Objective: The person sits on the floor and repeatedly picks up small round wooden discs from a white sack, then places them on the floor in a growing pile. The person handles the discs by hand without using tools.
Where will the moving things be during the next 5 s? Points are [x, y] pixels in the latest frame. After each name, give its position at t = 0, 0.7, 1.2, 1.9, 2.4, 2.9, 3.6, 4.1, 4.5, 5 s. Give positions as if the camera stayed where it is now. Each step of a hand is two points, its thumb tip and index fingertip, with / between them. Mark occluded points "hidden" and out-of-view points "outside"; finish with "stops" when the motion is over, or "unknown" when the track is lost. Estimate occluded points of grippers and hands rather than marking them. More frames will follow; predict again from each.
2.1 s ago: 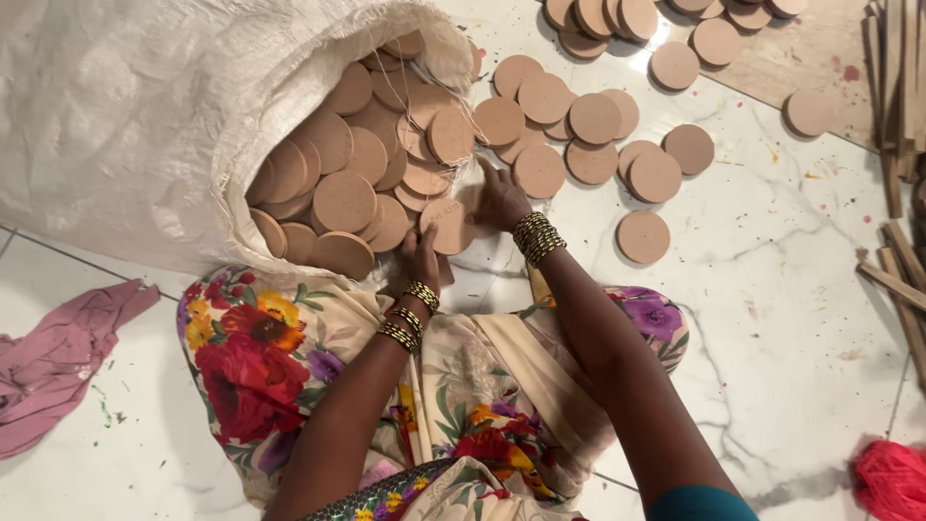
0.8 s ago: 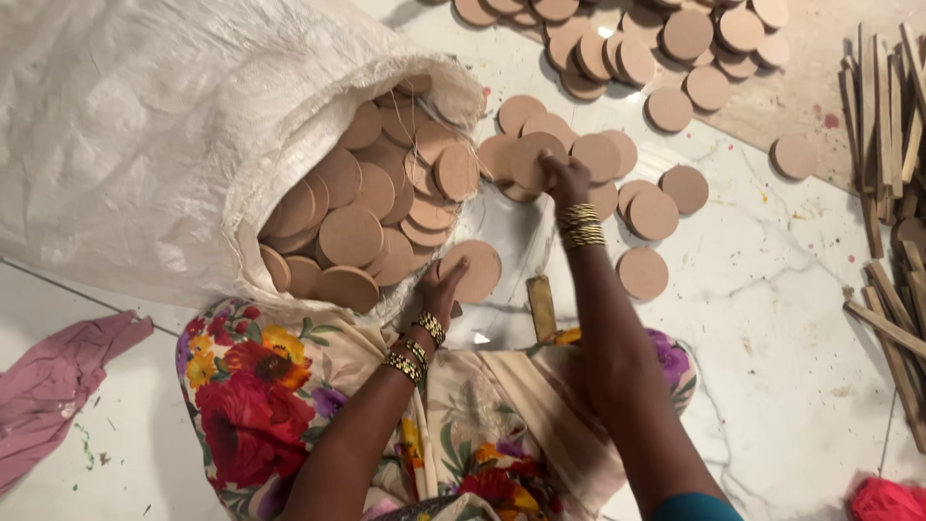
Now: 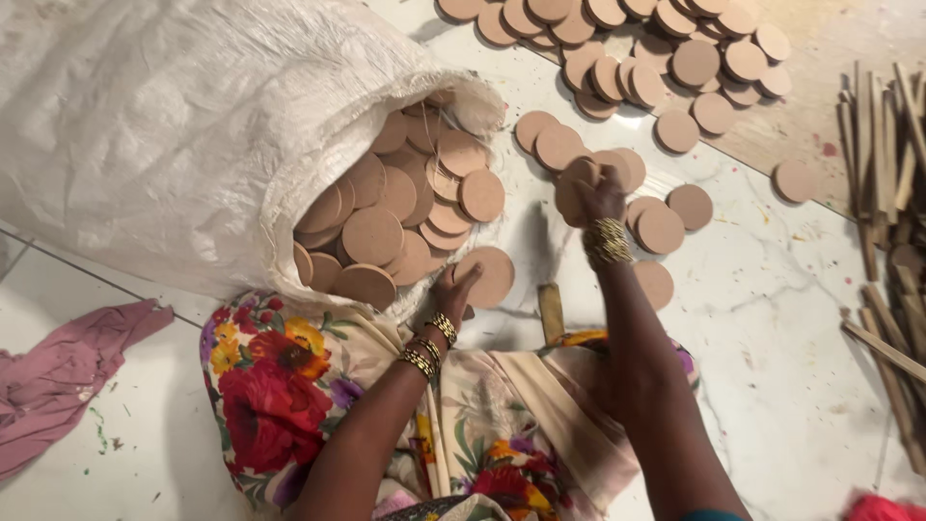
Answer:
round wooden disc: [485, 276] [446, 249] hidden hidden hidden hidden hidden hidden hidden hidden
round wooden disc: [582, 188] [476, 262] hidden hidden hidden hidden hidden hidden hidden hidden
round wooden disc: [650, 285] [650, 285] [650, 285] [567, 255] [483, 267] [486, 267] [484, 272] stops
round wooden disc: [660, 229] [660, 229] [660, 229] [660, 229] [661, 227] [619, 234] [553, 261] [471, 258] stops
round wooden disc: [644, 217] [644, 217] [644, 217] [644, 217] [644, 217] [612, 238] [555, 266] [489, 262] stops
round wooden disc: [605, 212] [605, 212] [605, 212] [605, 212] [605, 212] [605, 212] [605, 212] [605, 212] [576, 192] [617, 158]
left hand: [483, 261]/[475, 260] [460, 240]/[455, 230] [348, 144]/[314, 130] [490, 264]/[486, 252] [472, 263]/[470, 260] [478, 259]/[478, 255] [479, 249]/[481, 254] [472, 259]/[466, 257] [464, 269]/[462, 266] [468, 270]/[464, 266]
right hand: [572, 176]/[593, 163] [502, 251]/[497, 234] [556, 216]/[565, 196] [538, 267]/[552, 235] [622, 213]/[668, 204] [579, 222]/[613, 202] [534, 244]/[561, 219] [562, 201]/[598, 188] [545, 200]/[556, 201] [572, 185]/[602, 151]

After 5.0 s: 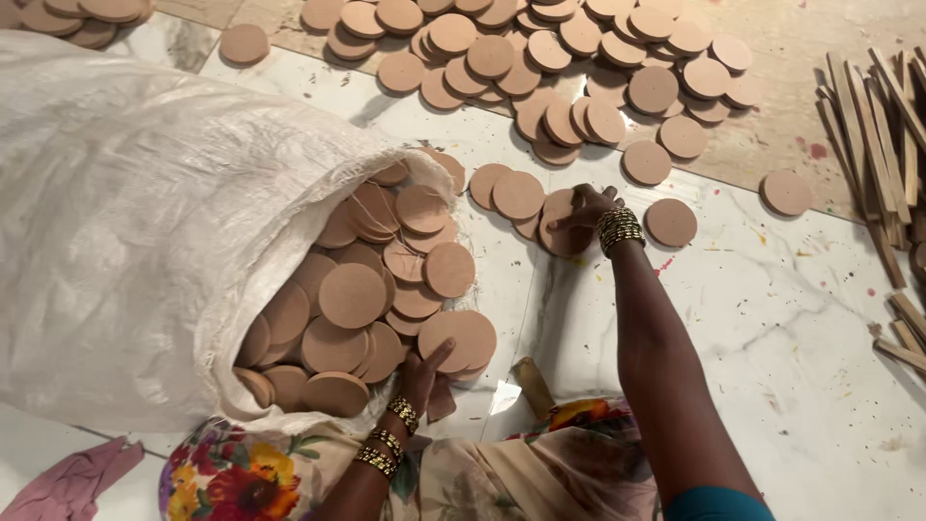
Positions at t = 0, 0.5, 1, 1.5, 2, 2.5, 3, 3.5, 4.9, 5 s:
white woven sack: [174, 239] [174, 239] [174, 239] [137, 245] [205, 256] stops
round wooden disc: [564, 232] [493, 346] [348, 473] hidden hidden hidden hidden hidden hidden hidden
round wooden disc: [566, 211] [529, 283] [457, 355] hidden hidden hidden hidden hidden hidden hidden
round wooden disc: [593, 211] [534, 286] [456, 347] hidden hidden hidden hidden hidden hidden hidden
round wooden disc: [670, 223] [670, 223] [670, 223] [670, 223] [670, 223] [670, 223] [670, 223] [670, 223] [646, 234] [628, 241]
round wooden disc: [532, 220] [532, 220] [532, 220] [532, 220] [532, 220] [528, 235] [552, 327] stops
round wooden disc: hidden hidden hidden hidden hidden [440, 167] [423, 159] [421, 160] [583, 273] [583, 273]
left hand: [450, 344]/[448, 336] [455, 331]/[459, 326] [422, 308]/[438, 290] [157, 221]/[192, 182] [353, 259]/[365, 250] [517, 345]/[508, 313] [521, 365]/[508, 330] [520, 363]/[507, 328] [511, 355]/[501, 324] [513, 352]/[502, 318]
right hand: [547, 235]/[574, 192] [530, 264]/[549, 242] [480, 335]/[481, 297] [303, 246]/[291, 242] [418, 264]/[410, 256] [534, 231]/[543, 214] [439, 185]/[413, 150] [432, 202]/[408, 147] [618, 251]/[664, 217] [599, 253]/[649, 222]

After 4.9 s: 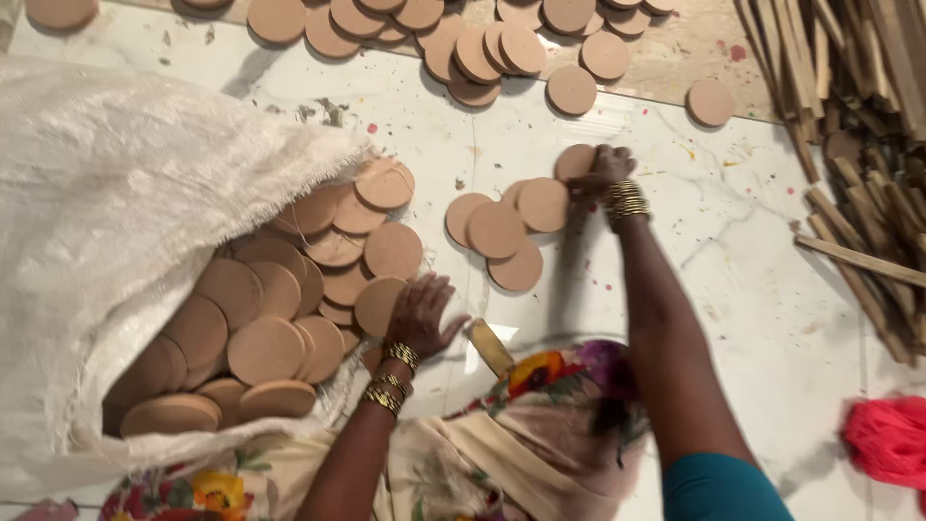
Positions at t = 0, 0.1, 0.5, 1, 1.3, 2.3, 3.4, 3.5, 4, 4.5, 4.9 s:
round wooden disc: [580, 168] [563, 179] [531, 217] [492, 264] [479, 279] [467, 377] [444, 278] [436, 274] [433, 308] [423, 356] [399, 333]
round wooden disc: [495, 229] [495, 229] [495, 229] [495, 229] [495, 229] [495, 229] [453, 245] [444, 241] [428, 270] [414, 316] [397, 281]
round wooden disc: [515, 265] [515, 265] [515, 265] [515, 265] [515, 265] [466, 305] hidden hidden hidden hidden hidden
round wooden disc: [543, 204] [543, 204] [543, 204] [543, 204] [439, 256] [418, 310] [413, 300] [413, 300] [415, 301] hidden hidden
left hand: [465, 317]/[449, 287] [466, 314]/[449, 281] [456, 320]/[439, 289] [458, 317]/[435, 295] [441, 285]/[402, 273] [422, 323]/[377, 302] [410, 310]/[386, 293] [410, 309]/[386, 292] [410, 306]/[383, 290] [373, 304]/[386, 282] [242, 318]/[232, 291]
right hand: [556, 188]/[596, 145] [537, 194]/[582, 153] [518, 195]/[534, 176] [471, 250]/[497, 206] [465, 261]/[481, 234] [462, 367]/[458, 328] [440, 240]/[450, 211] [430, 238]/[441, 213] [420, 271]/[426, 236] [424, 303]/[428, 266] [411, 279]/[400, 257]

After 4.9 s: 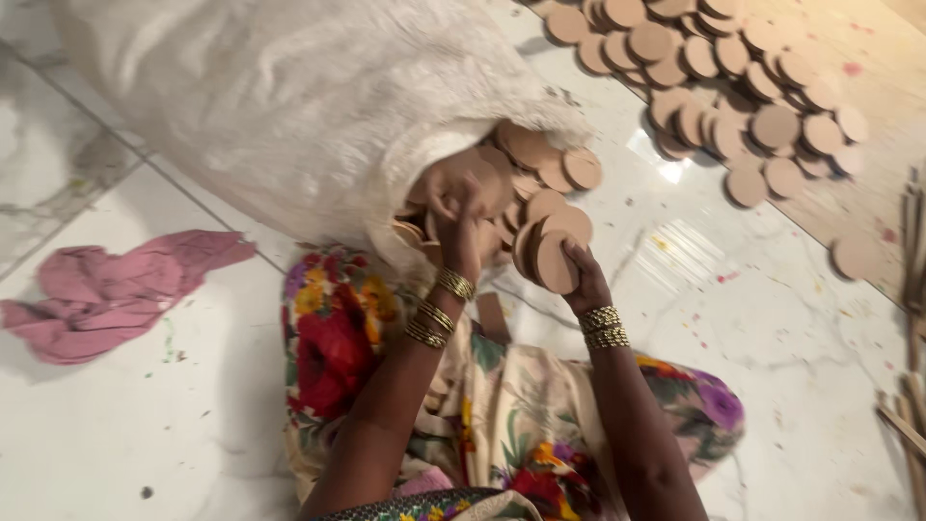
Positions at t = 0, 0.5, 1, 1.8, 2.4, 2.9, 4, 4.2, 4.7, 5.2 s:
left hand: [467, 185]/[450, 171] [404, 156]/[432, 143] [523, 236]/[525, 230] [504, 239]/[500, 222] [518, 237]/[506, 214] [526, 239]/[521, 214] [545, 252]/[539, 236] [575, 216]/[568, 189] [579, 209]/[563, 198] [558, 236]/[542, 227]
right hand: [567, 241]/[558, 226] [406, 170]/[394, 163] [587, 199]/[588, 195] [533, 213]/[570, 170] [502, 110]/[525, 82] [560, 220]/[567, 192] [606, 250]/[615, 247] [584, 250]/[594, 253] [612, 223]/[611, 221] [618, 232]/[608, 224]

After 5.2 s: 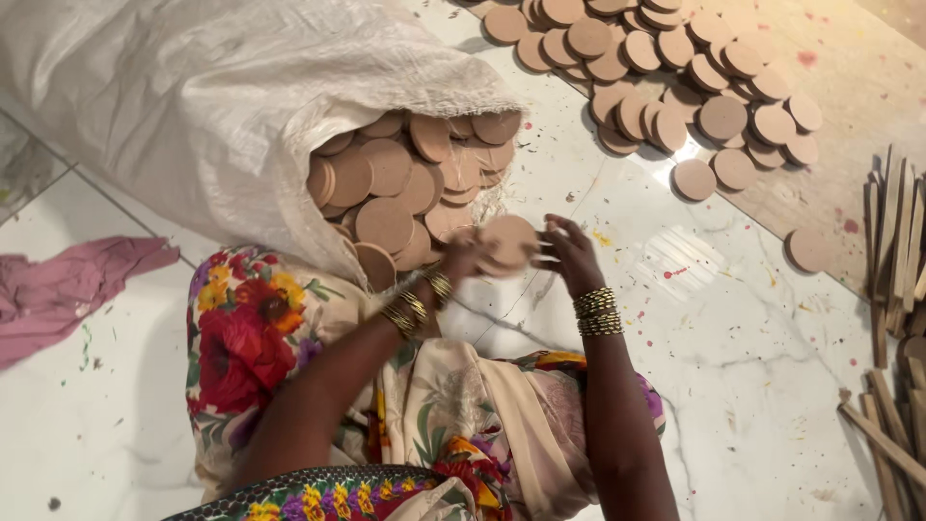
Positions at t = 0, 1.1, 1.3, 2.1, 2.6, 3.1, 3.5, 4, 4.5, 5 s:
round wooden disc: [693, 179] [693, 179] [693, 179] [693, 179] [693, 179] [644, 219] [625, 243] [625, 243] [625, 243] hidden
round wooden disc: [732, 168] [732, 168] [732, 168] [732, 168] [712, 193] [688, 223] [668, 237] stops
bunch of wooden discs: [638, 123] [638, 123] [640, 123] [575, 245] [544, 299] stops
round wooden disc: [721, 117] [721, 117] [721, 117] [721, 117] [726, 114] [619, 181] [543, 208] stops
round wooden disc: hidden hidden hidden [694, 85] [694, 85] [694, 85] [694, 85] [673, 70] [641, 83] [600, 132]
left hand: [494, 234]/[483, 227] [546, 242]/[540, 199] [539, 263]/[532, 211] [533, 261]/[522, 204] [530, 266]/[522, 211] [526, 263]/[519, 211] [528, 265]/[519, 211] [528, 262]/[518, 208] [535, 266]/[524, 209] [544, 259]/[530, 203]
right hand: [556, 229]/[550, 221] [581, 216]/[594, 203] [598, 160]/[627, 141] [557, 216]/[583, 194] [709, 123]/[750, 125] [627, 219]/[656, 202] [782, 240]/[822, 243] [612, 106]/[645, 95] [592, 145]/[622, 127] [566, 171]/[586, 149]

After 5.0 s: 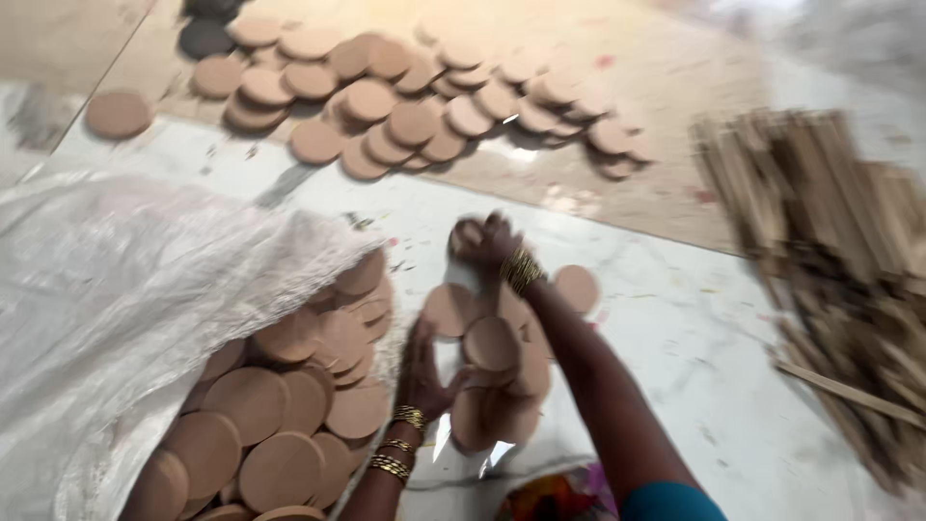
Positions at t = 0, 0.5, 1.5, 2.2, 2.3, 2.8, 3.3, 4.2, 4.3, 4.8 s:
white woven sack: [145, 333] [145, 333] [145, 333] [145, 333] [145, 333] [145, 333] outside outside stops
bunch of wooden discs: [496, 384] [496, 384] [477, 406] [455, 409] [451, 415] [452, 399] hidden hidden hidden hidden
round wooden disc: [472, 240] [514, 422] hidden hidden hidden hidden hidden hidden hidden hidden
left hand: [474, 368]/[432, 317] [447, 422]/[415, 379] [430, 454]/[375, 409] [422, 432]/[396, 407] [410, 423]/[405, 416] [232, 359]/[263, 346] [64, 385]/[98, 336] [445, 446]/[402, 377] [454, 442]/[400, 389] [443, 415]/[461, 400]
right hand: [449, 254]/[458, 222] [470, 390]/[481, 326] [484, 374]/[482, 352] [468, 399]/[462, 368] [463, 405]/[447, 390] [457, 410]/[452, 396] [191, 372]/[179, 351] [476, 458]/[490, 422] [475, 447]/[483, 406] [457, 381]/[455, 364]

